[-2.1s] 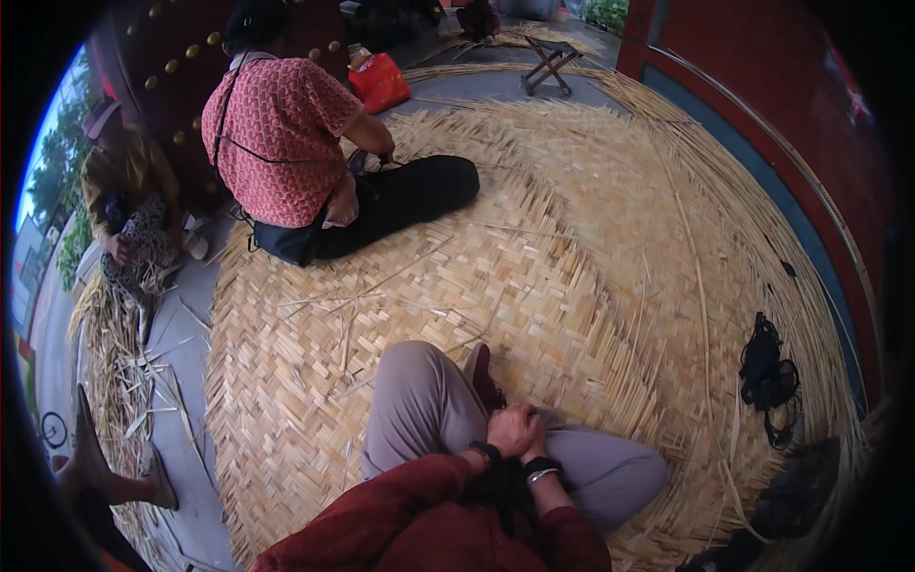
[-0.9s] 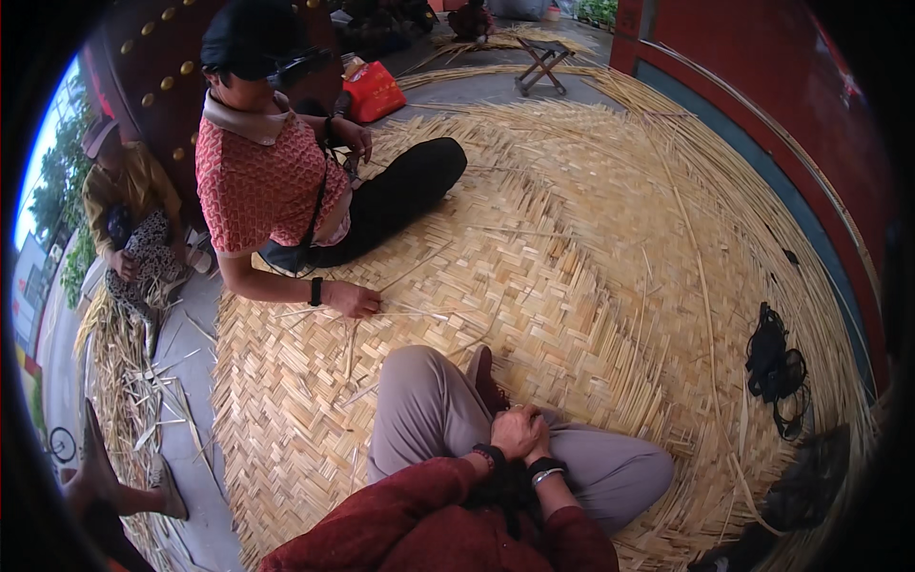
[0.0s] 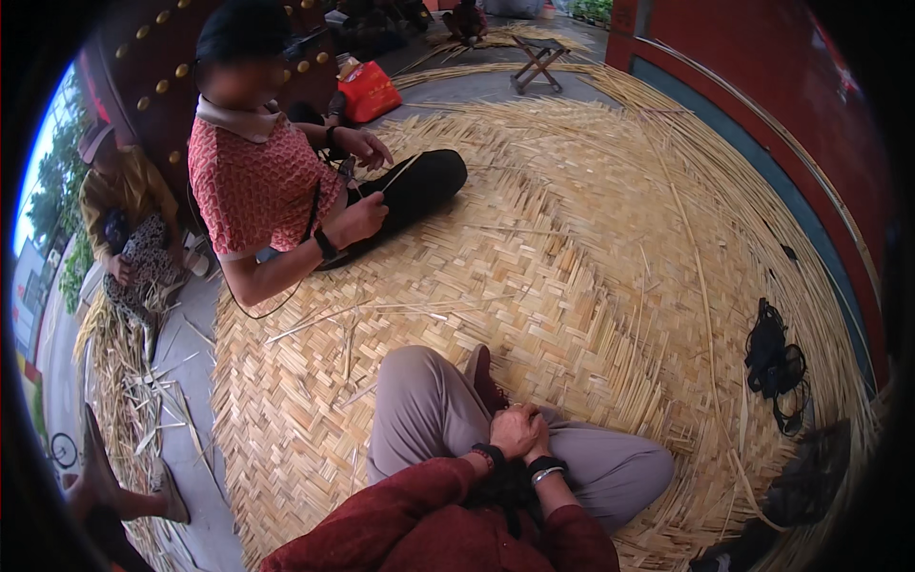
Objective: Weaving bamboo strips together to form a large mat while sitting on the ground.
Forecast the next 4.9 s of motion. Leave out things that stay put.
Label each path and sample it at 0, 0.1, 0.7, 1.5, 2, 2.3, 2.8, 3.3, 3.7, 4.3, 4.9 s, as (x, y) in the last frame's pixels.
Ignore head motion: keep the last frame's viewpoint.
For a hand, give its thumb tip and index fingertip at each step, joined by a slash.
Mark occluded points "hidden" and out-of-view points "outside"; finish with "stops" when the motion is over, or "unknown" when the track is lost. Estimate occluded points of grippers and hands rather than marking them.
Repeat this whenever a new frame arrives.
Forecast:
left hand: (544, 414)/(537, 410) (541, 414)/(534, 410) (546, 415)/(539, 408) (546, 422)/(541, 417) (546, 423)/(542, 417) (547, 424)/(543, 417) (545, 422)/(543, 416) (544, 421)/(543, 415) (545, 419)/(543, 413) (477, 366)/(470, 332) (343, 461)/(312, 435)
right hand: (520, 409)/(525, 408) (511, 416)/(517, 415) (517, 414)/(523, 411) (518, 415)/(525, 412) (521, 418)/(528, 416) (523, 421)/(531, 419) (516, 422)/(524, 420) (511, 427)/(518, 425) stops

